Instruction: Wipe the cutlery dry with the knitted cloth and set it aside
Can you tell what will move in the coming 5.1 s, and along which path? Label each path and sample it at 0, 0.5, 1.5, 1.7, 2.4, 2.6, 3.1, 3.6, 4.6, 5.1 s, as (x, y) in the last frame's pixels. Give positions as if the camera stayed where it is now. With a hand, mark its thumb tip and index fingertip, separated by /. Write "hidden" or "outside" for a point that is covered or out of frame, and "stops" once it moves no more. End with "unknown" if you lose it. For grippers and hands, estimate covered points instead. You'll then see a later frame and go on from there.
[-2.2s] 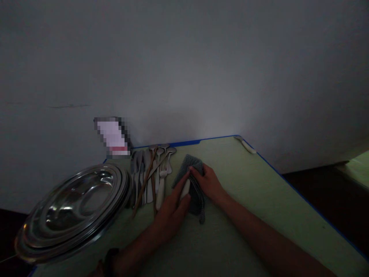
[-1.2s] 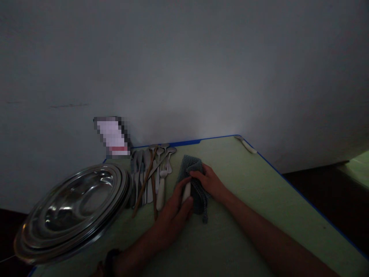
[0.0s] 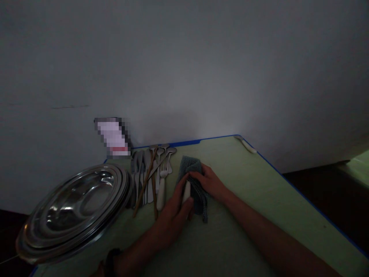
left hand: (192, 196)/(188, 176) (192, 197)/(189, 175) (189, 198)/(193, 184) (191, 199)/(193, 184) (192, 200)/(193, 183) (192, 200)/(192, 183) (192, 199)/(191, 178) stops
right hand: (190, 172)/(186, 169) (191, 167)/(187, 170) (191, 168)/(191, 177) (191, 175)/(186, 172) stops

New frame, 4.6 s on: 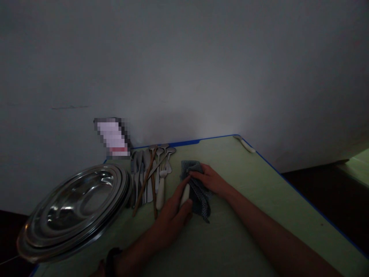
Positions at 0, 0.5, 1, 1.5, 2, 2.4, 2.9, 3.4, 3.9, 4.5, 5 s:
white-handled fork: (187, 187) (188, 188) (189, 184) (185, 193) (191, 183) (191, 173) (166, 145) (177, 170) (179, 169) (180, 166) (180, 164)
grey knitted cloth: (197, 189) (197, 189) (196, 180) (193, 184) (198, 181) (197, 182) (195, 169) (210, 182) (207, 180) (205, 172) (203, 169)
left hand: (191, 198)/(189, 178) (191, 199)/(189, 178) (194, 199)/(200, 192) (191, 197)/(194, 185) (194, 199)/(185, 195) (196, 205)/(189, 207) (170, 142)/(161, 167) (165, 168)/(161, 185) (166, 171)/(166, 184) (167, 151)/(163, 178) (170, 154)/(155, 183)
right hand: (190, 173)/(186, 172) (189, 172)/(186, 172) (196, 161)/(188, 171) (190, 168)/(187, 172) (198, 163)/(192, 170) (194, 163)/(191, 174) (171, 158)/(172, 165) (194, 186)/(192, 183) (190, 179)/(191, 181) (191, 180)/(190, 174) (190, 179)/(187, 174)

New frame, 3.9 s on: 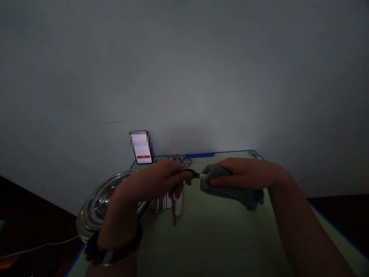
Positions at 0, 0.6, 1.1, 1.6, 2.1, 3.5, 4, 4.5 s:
grey knitted cloth: (228, 189) (226, 182) (224, 178) (223, 178) (219, 178) (231, 187) (227, 184) (234, 185)
left hand: (193, 177)/(191, 188) (194, 160)/(188, 184) (197, 164)/(183, 186) (197, 164)/(184, 186) (201, 170)/(190, 189) (202, 171)/(196, 197) (202, 173)/(196, 187) (197, 174)/(195, 187)
right hand: (213, 186)/(213, 189) (214, 187)/(211, 183) (213, 186)/(210, 182) (213, 186)/(211, 181) (204, 183)/(207, 183) (214, 192)/(213, 189) (210, 186)/(211, 186) (217, 185)/(218, 181)

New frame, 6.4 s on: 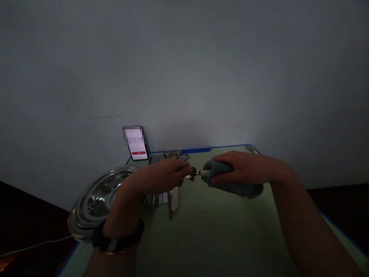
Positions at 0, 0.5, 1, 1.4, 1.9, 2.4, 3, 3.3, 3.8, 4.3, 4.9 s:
white-handled fork: (205, 173) (198, 172) (196, 144) (184, 142) (163, 133) (186, 137) (193, 146) (200, 158) (194, 158) (197, 166) (201, 169)
grey knitted cloth: (228, 182) (222, 180) (219, 168) (212, 169) (228, 141) (210, 146) (217, 135) (211, 142) (219, 155) (223, 169) (226, 178)
left hand: (194, 171)/(191, 183) (197, 170)/(192, 181) (184, 139)/(189, 135) (183, 139)/(192, 142) (159, 121)/(168, 130) (187, 140)/(193, 153) (192, 153)/(195, 159) (202, 165)/(202, 172) (191, 166)/(186, 173) (197, 170)/(190, 180) (199, 165)/(195, 179)
right hand: (212, 183)/(214, 178) (203, 178)/(206, 181) (205, 155)/(212, 165) (197, 152)/(201, 164) (229, 125)/(219, 133) (225, 132)/(211, 131) (233, 116)/(218, 116) (212, 126)/(203, 131) (214, 151)/(210, 152) (220, 161)/(217, 166) (225, 174)/(220, 179)

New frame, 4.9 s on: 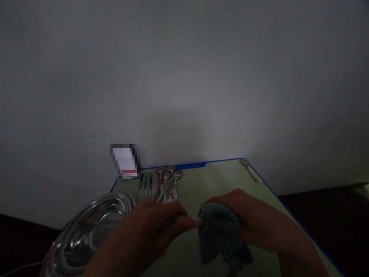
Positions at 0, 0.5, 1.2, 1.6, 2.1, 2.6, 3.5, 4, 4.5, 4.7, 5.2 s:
white-handled fork: (194, 222) (188, 203) (179, 208) (179, 208) (186, 208) (195, 204) (186, 205) (181, 200) (177, 196) (180, 198) (189, 203)
grey knitted cloth: (221, 233) (221, 201) (221, 207) (223, 192) (199, 215) (222, 216) (205, 183) (202, 192) (192, 212) (195, 219) (208, 226)
left hand: (191, 222)/(187, 232) (179, 218)/(179, 210) (174, 218)/(183, 206) (174, 219)/(184, 205) (182, 222)/(191, 215) (184, 219)/(199, 206) (187, 222)/(201, 226) (189, 230)/(197, 227) (183, 196)/(180, 201) (181, 198)/(178, 209) (189, 207)/(181, 223)
right hand: (219, 226)/(214, 235) (223, 200)/(215, 206) (215, 196)/(214, 181) (221, 177)/(215, 180) (202, 212)/(187, 198) (213, 198)/(202, 197) (215, 161)/(195, 166) (204, 167)/(193, 172) (185, 197)/(184, 204) (187, 205)/(188, 210) (202, 219)/(205, 221)

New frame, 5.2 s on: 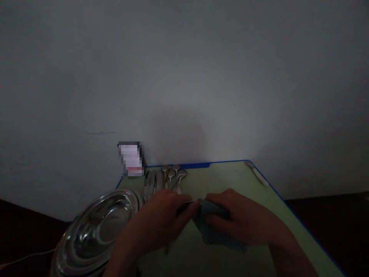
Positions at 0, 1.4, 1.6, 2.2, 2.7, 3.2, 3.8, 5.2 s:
white-handled fork: (195, 202) (193, 195) (200, 201) (202, 205) (188, 194) (184, 179) (184, 180) (184, 171)
grey knitted cloth: (214, 225) (233, 222) (235, 230) (226, 228) (236, 221) (228, 217) (227, 220) (231, 172)
left hand: (195, 205)/(187, 221) (173, 186)/(174, 197) (185, 191)/(187, 200) (187, 196)/(185, 206) (166, 187)/(167, 200) (190, 185)/(191, 168) (196, 189)/(200, 186) (185, 172)/(192, 174)
right hand: (208, 218)/(212, 221) (223, 210)/(222, 209) (218, 218)/(221, 217) (210, 218)/(214, 222) (224, 209)/(225, 212) (213, 199)/(212, 206) (212, 203)/(211, 207) (246, 155)/(231, 157)

